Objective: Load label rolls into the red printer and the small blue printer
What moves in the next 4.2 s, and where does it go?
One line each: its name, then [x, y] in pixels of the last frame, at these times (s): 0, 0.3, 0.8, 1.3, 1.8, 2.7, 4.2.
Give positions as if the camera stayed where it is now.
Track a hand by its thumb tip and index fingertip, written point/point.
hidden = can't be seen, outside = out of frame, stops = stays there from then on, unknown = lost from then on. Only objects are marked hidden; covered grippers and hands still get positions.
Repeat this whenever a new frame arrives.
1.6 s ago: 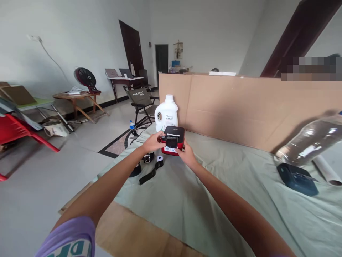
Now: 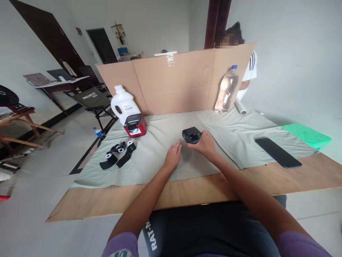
small dark blue printer: [191, 135] [188, 142] [188, 144] stops
right hand: [188, 143]/[199, 135] [182, 150]/[194, 143] [184, 153]/[195, 141] [184, 153]/[197, 138] [185, 153]/[198, 137] stops

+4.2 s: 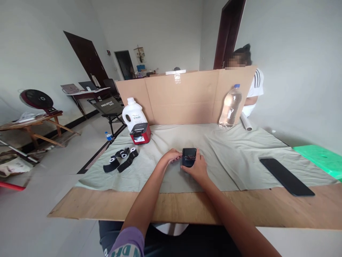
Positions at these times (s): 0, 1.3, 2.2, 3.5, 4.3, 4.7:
black label roll with white core: [133, 152] [133, 152] [133, 152] [132, 152] [185, 148] [190, 150]
black label roll with printed tail: hidden hidden [189, 151] [150, 154] stops
left hand: [184, 157]/[179, 158] [180, 155]/[185, 151] [189, 154]/[192, 153] [135, 152]/[132, 147] [184, 148]/[182, 145] [194, 163]/[189, 156]
right hand: [183, 166]/[198, 149] [184, 165]/[198, 150] [183, 165]/[198, 150] [183, 164]/[198, 148] [185, 149]/[185, 150] [192, 152]/[190, 152]

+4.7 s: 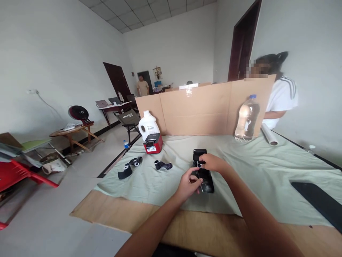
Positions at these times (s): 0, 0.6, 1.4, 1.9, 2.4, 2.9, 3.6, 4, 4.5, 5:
left hand: [205, 179]/[200, 170] [204, 179]/[200, 172] [204, 179]/[200, 173] [205, 179]/[201, 174] [205, 180]/[201, 174] [204, 179]/[201, 175] [204, 180]/[202, 178] [204, 180]/[203, 179] [204, 180]/[203, 179] [195, 181]/[193, 163]
right hand: [203, 166]/[201, 166] [201, 166]/[199, 166] [201, 164]/[199, 163] [202, 164]/[201, 162] [204, 165]/[203, 163] [202, 154]/[203, 151] [207, 163]/[202, 160] [204, 167]/[201, 163] [202, 168]/[203, 162] [210, 168]/[207, 165]

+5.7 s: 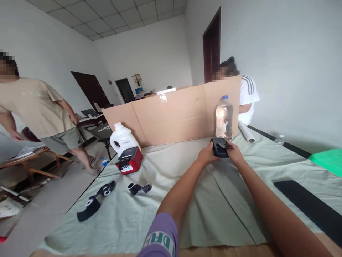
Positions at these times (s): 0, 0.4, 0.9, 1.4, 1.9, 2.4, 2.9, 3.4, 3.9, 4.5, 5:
red and black label printer: [129, 161] [129, 161] [129, 161] [130, 158] [169, 159] [179, 178] stops
small dark blue printer: [220, 148] [227, 151] stops
left hand: [222, 160]/[213, 140] [222, 163]/[217, 149] [114, 160]/[111, 158] [120, 161]/[121, 157] [156, 165]/[156, 157] [167, 188]/[165, 176] [162, 184]/[167, 178] [163, 182]/[168, 179] [164, 177]/[164, 183] [167, 180]/[165, 181] [167, 180]/[164, 183]
right hand: [226, 146]/[221, 140] [230, 149]/[234, 140] [163, 162]/[161, 157] [125, 167]/[136, 148] [165, 173]/[177, 147] [177, 195]/[188, 166] [180, 194]/[190, 167] stops

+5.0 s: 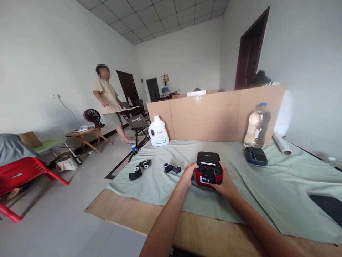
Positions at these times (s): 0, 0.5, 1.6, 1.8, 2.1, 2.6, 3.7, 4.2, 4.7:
red and black label printer: [208, 169] [208, 170] [209, 170] [209, 171] [209, 170] [209, 170] [207, 167] [206, 162] [209, 167]
black label roll with printed tail: [169, 168] [169, 168] [169, 168] [169, 168] [169, 168] [169, 168] hidden [170, 168] [173, 157]
black label roll with curled tail: hidden hidden hidden hidden [209, 164] [209, 162] [154, 168] [154, 164] [154, 164]
left hand: [199, 167]/[196, 169] [199, 166]/[195, 168] [199, 167]/[193, 168] [199, 167]/[192, 168] [199, 167]/[193, 169] [198, 164]/[194, 170] [195, 162]/[195, 168] [195, 160]/[194, 166] [196, 164]/[196, 168]
right hand: [209, 180]/[219, 161] [209, 181]/[219, 162] [210, 180]/[220, 161] [210, 180]/[221, 161] [213, 178]/[218, 162] [213, 163]/[209, 165] [150, 163]/[152, 160] [165, 166]/[166, 166] [176, 154]/[173, 154]

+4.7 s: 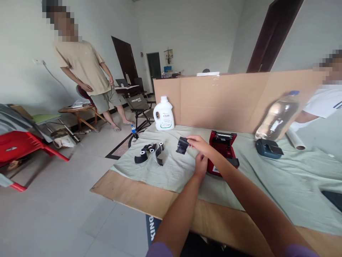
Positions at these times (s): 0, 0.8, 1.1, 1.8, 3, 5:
red and black label printer: [222, 154] [222, 154] [222, 154] [224, 158] [222, 157] [173, 132]
black label roll with printed tail: [183, 143] [217, 146] [217, 150] [221, 150] hidden hidden
left hand: [209, 152]/[208, 156] [216, 142]/[211, 141] [208, 147]/[209, 146] [218, 158]/[221, 156] [212, 151]/[210, 142] [202, 183]/[204, 171]
right hand: [187, 141]/[183, 141] [218, 147]/[215, 147] [224, 153]/[220, 150] [226, 143]/[228, 146] [232, 155]/[235, 143] unknown

